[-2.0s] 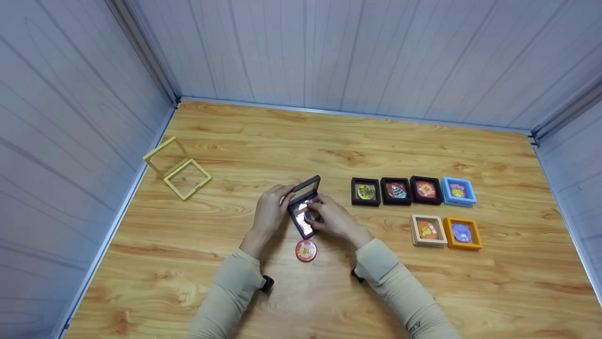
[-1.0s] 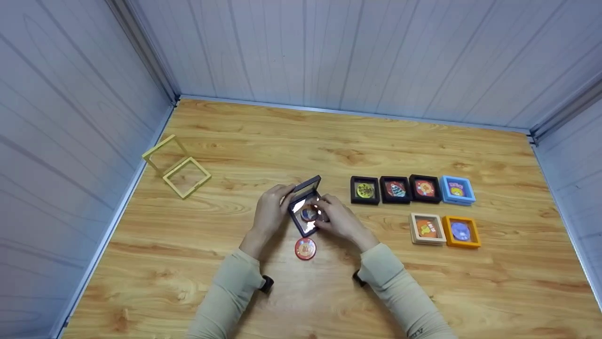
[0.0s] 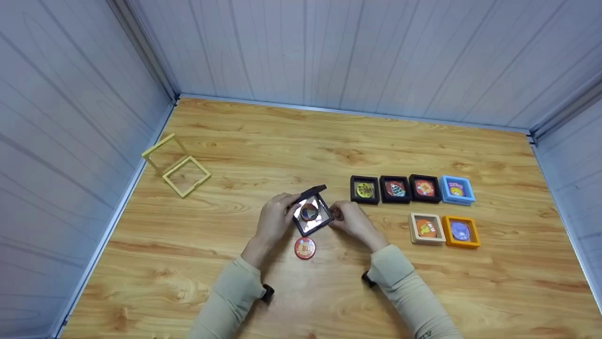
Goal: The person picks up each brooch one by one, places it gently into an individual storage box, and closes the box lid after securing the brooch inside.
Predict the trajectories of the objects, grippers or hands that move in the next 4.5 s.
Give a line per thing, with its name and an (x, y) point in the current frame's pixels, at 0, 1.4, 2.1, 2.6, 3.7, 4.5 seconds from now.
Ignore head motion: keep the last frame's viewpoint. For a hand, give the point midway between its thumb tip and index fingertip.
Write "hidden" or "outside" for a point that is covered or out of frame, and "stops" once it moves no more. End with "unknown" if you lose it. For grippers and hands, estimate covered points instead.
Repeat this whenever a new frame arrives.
large black hinged display box: (310, 213) (310, 212) (310, 212) (309, 212) (332, 223) (353, 234)
round blue and brown brooch: (309, 213) (309, 213) (309, 213) (309, 213) (331, 222) (352, 234)
left hand: (297, 198) (307, 232) (301, 220) (259, 199) (153, 150) (150, 156)
right hand: (327, 217) (327, 216) (325, 215) (318, 224) (335, 237) (358, 248)

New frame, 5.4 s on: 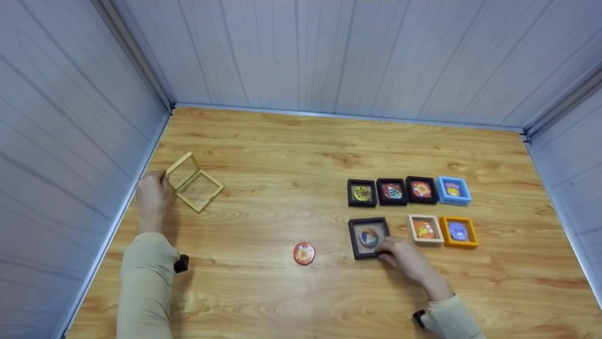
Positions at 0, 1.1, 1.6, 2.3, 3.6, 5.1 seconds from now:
large black hinged display box: (370, 237) (385, 233) (391, 231) stops
round blue and brown brooch: (369, 237) (384, 233) (390, 231) stops
pale yellow hinged display box: (196, 186) (254, 202) (273, 207) (292, 214) (296, 216) (297, 217)
left hand: (163, 172) (223, 179) (245, 183) (265, 189) (270, 191) (270, 190)
right hand: (373, 252) (388, 247) (393, 245) (374, 246) (305, 249) (297, 249)

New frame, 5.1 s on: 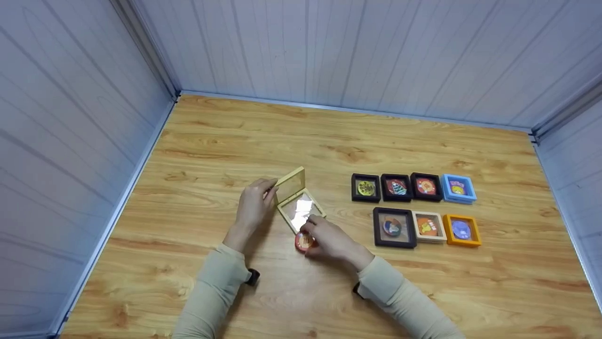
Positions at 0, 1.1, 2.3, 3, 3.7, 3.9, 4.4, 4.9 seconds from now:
round red brooch: (304, 242) (300, 211) stops
left hand: (274, 182) (275, 183) (278, 187) (286, 203) (295, 223) stops
right hand: (300, 241) (295, 210) (317, 211) (318, 213) (318, 213) (318, 212) (319, 210) (312, 216)

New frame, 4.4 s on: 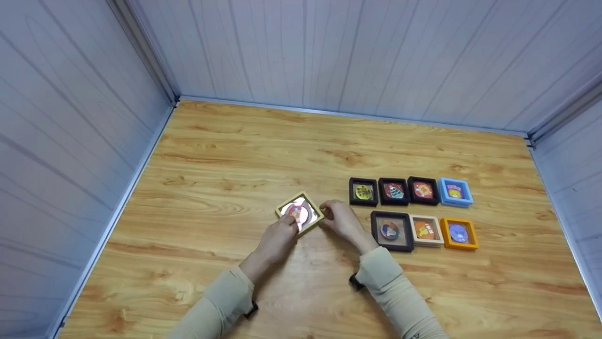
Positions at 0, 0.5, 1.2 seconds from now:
pale yellow hinged display box: (300, 215) (299, 215) (312, 220)
round red brooch: (299, 215) (299, 215) (312, 220)
right hand: (317, 214) (310, 220) (317, 231)

